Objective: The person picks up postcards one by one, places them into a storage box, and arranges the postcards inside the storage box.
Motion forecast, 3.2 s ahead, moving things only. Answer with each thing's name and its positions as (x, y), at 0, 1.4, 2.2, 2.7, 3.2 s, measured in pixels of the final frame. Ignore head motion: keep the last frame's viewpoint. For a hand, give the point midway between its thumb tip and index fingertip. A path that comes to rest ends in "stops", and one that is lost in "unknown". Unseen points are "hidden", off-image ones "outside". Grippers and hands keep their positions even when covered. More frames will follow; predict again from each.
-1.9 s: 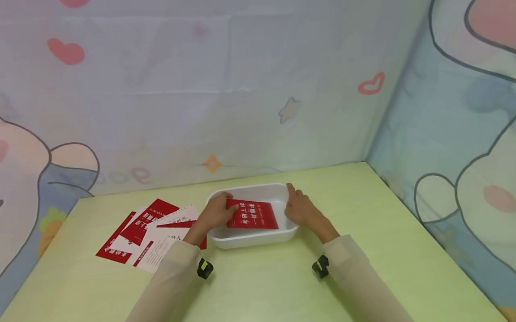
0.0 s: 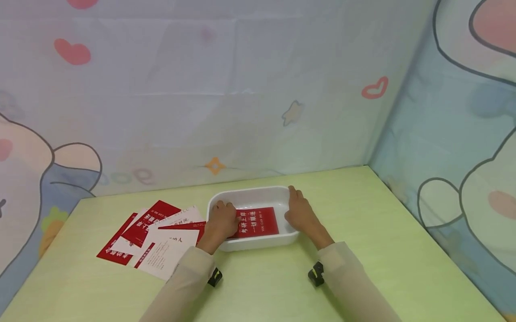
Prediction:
left hand: (244, 211) (245, 209) (248, 203) (245, 200) (232, 196)

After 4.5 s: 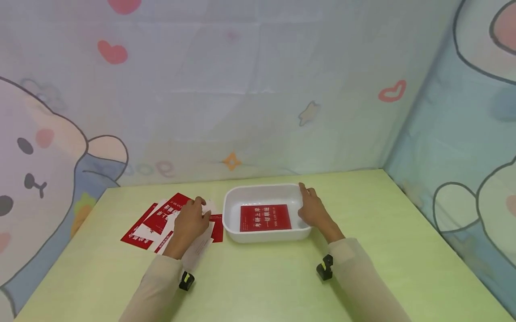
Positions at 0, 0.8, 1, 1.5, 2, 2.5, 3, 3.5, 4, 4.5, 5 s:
white postcard with red stripe and small print: (169, 242) (169, 242) (169, 242) (188, 245) (190, 244) (191, 241) (191, 242) (190, 243) (193, 240) (194, 238) (197, 229)
left hand: (219, 205) (203, 217) (199, 220) (198, 221) (196, 221) (195, 222) (194, 221) (195, 222) (198, 221) (198, 217) (196, 208)

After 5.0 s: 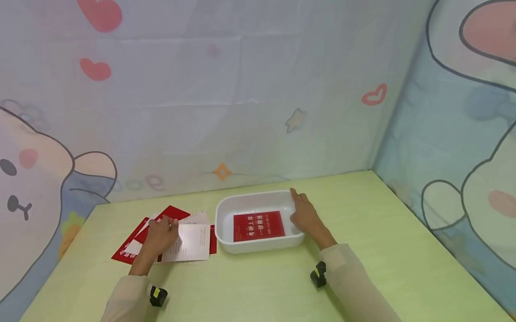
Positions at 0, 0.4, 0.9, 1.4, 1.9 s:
white postcard with red stripe and small print: (184, 243) (187, 240) (191, 234) (199, 227) (213, 221)
left hand: (188, 219) (190, 218) (193, 213) (198, 210) (207, 204)

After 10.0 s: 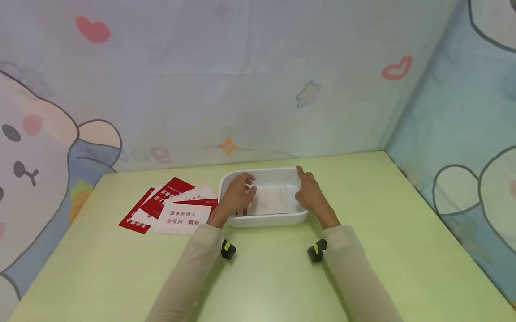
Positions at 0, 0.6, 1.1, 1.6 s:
left hand: (263, 182) (260, 179) (253, 176) (241, 175)

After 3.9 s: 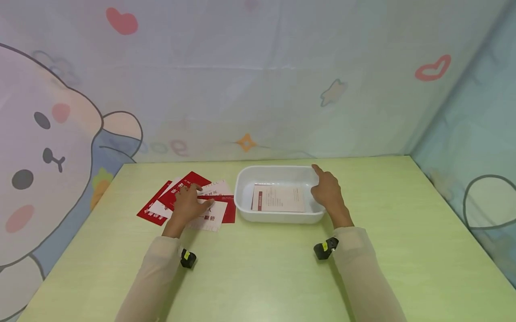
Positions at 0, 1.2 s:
left hand: (217, 193) (207, 196)

